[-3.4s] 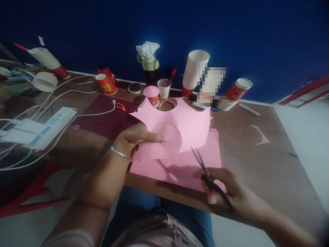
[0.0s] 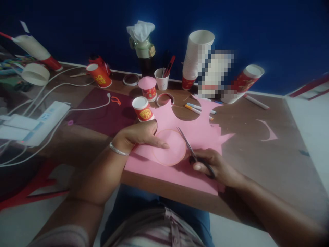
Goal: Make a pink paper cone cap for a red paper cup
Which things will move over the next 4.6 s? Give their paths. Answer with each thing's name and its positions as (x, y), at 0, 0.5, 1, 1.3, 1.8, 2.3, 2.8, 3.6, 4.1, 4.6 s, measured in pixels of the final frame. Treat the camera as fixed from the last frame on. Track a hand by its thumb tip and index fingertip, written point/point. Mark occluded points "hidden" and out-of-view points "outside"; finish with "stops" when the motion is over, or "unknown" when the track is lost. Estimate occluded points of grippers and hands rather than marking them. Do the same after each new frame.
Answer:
black-handled scissors: (195, 157) (195, 157) (196, 158) (196, 157) (196, 158) (202, 153) (202, 156) stops
pink paper with traced circle: (169, 147) (168, 147) (168, 147) (167, 146) (167, 145) (173, 138) (175, 135) (171, 134) stops
left hand: (167, 150)/(160, 138) (167, 150)/(157, 138) (168, 149)/(160, 140) (168, 148)/(163, 137) (169, 147)/(165, 134) (159, 125)/(150, 101) (174, 141)/(170, 145) (173, 131)/(164, 117) (174, 134)/(171, 128) (174, 134)/(171, 125)
right hand: (193, 167)/(192, 171) (192, 167)/(191, 171) (193, 168)/(192, 172) (193, 168)/(191, 171) (192, 168)/(188, 169) (199, 161)/(187, 160) (197, 166)/(189, 164) (193, 165)/(190, 165) (195, 167)/(190, 164) (192, 165)/(186, 162)

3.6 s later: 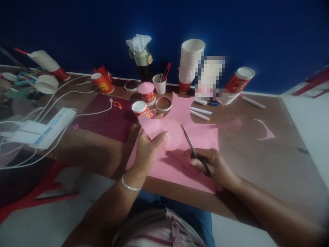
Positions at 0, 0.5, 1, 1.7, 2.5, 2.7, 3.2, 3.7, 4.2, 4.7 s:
pink paper with traced circle: (168, 134) (169, 136) (167, 137) (168, 137) (167, 137) (167, 137) (166, 138) (165, 140) stops
left hand: (169, 132)/(161, 119) (170, 134)/(168, 129) (170, 134)/(168, 126) (170, 137)/(168, 126) (170, 137)/(170, 124) (171, 137)/(172, 128) (170, 138)/(171, 133) (169, 142)/(171, 135) stops
right hand: (187, 162)/(187, 164) (189, 164)/(186, 163) (187, 163)/(183, 161) (188, 163)/(190, 167) (188, 162)/(183, 159) (187, 163)/(181, 157) (187, 163)/(182, 161) (185, 166)/(181, 159) stops

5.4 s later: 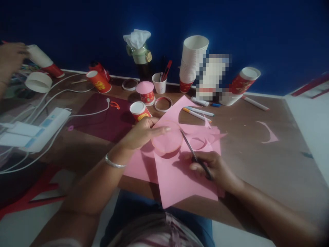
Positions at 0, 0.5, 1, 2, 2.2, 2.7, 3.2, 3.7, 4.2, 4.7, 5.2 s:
left hand: (173, 133)/(166, 135) (176, 131)/(164, 137) (178, 132)/(166, 140) (177, 134)/(165, 139) (176, 133)/(166, 138) (177, 131)/(164, 137) (176, 130)/(165, 136) (176, 133)/(170, 136) (176, 135)/(170, 140) (174, 133)/(167, 136) (174, 135)/(167, 137)
right hand: (187, 167)/(181, 160) (187, 165)/(184, 163) (186, 164)/(187, 165) (187, 166)/(194, 172) (187, 166)/(194, 171) (187, 166)/(194, 171) (187, 166)/(192, 169) (186, 168)/(192, 170) (185, 169)/(190, 172) stops

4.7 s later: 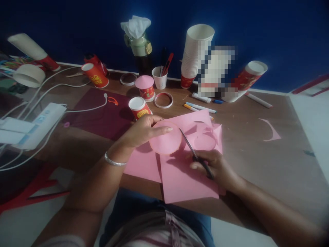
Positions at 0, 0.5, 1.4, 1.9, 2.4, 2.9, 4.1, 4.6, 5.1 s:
right hand: (188, 167)/(189, 167) (187, 168)/(190, 168) (187, 167)/(185, 164) (186, 169)/(184, 165) (186, 167)/(181, 162) (186, 167)/(183, 163) (186, 167)/(186, 167) (184, 170)/(184, 167) (185, 170)/(188, 170)

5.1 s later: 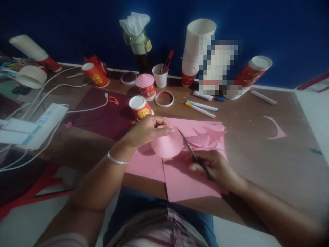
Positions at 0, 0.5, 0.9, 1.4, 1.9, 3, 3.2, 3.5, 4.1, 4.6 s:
pink paper with traced circle: (168, 142) (166, 143) (165, 143) (165, 143) (167, 147) (166, 148) (165, 147) (165, 146) (164, 145) (164, 129)
left hand: (177, 133)/(169, 135) (177, 135)/(169, 136) (177, 134)/(172, 135) (177, 136)/(174, 136) (180, 139)/(177, 139) (179, 142)/(174, 141) (178, 141)/(173, 141) (178, 141)/(172, 140) (177, 138)/(170, 138) (171, 118)/(165, 120)
right hand: (186, 169)/(189, 169) (187, 168)/(190, 169) (186, 169)/(186, 167) (185, 170)/(190, 168) (184, 169)/(193, 169) (186, 172)/(198, 172) (187, 173)/(198, 173) (186, 173)/(193, 173) (187, 170)/(194, 171) (189, 171)/(182, 167)

